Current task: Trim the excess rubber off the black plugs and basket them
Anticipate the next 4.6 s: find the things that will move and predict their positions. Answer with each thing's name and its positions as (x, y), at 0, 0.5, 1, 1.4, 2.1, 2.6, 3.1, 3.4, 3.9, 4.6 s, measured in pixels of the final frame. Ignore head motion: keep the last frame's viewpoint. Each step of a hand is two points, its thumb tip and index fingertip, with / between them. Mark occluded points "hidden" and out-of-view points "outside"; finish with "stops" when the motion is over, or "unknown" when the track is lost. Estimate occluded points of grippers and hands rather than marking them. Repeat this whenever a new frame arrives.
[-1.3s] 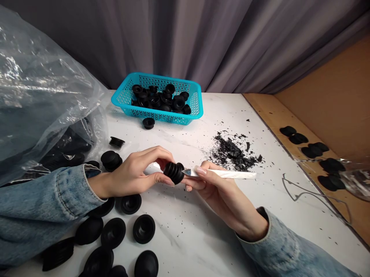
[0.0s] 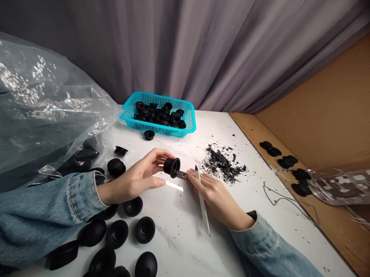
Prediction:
black ribbed rubber plug: (172, 167) (167, 170) (172, 167) (171, 173) (178, 173) (179, 176) stops
long white-handled knife: (202, 201) (235, 199) (235, 206) (233, 214) (228, 216) (225, 218) (222, 218) stops
small red-handled snips: (190, 178) (204, 174) (204, 177) (201, 182) (198, 182) stops
left hand: (165, 180)/(174, 159) (172, 182)/(166, 164) (168, 172)/(177, 166) (170, 164)/(171, 175) (175, 167)/(182, 172) (175, 170)/(181, 171) stops
right hand: (196, 184)/(182, 175) (204, 172)/(200, 171) (200, 180)/(200, 179) (197, 185)/(194, 188) (195, 186)/(191, 186) (195, 187)/(193, 184) (195, 187)/(194, 183) (195, 187)/(192, 183) stops

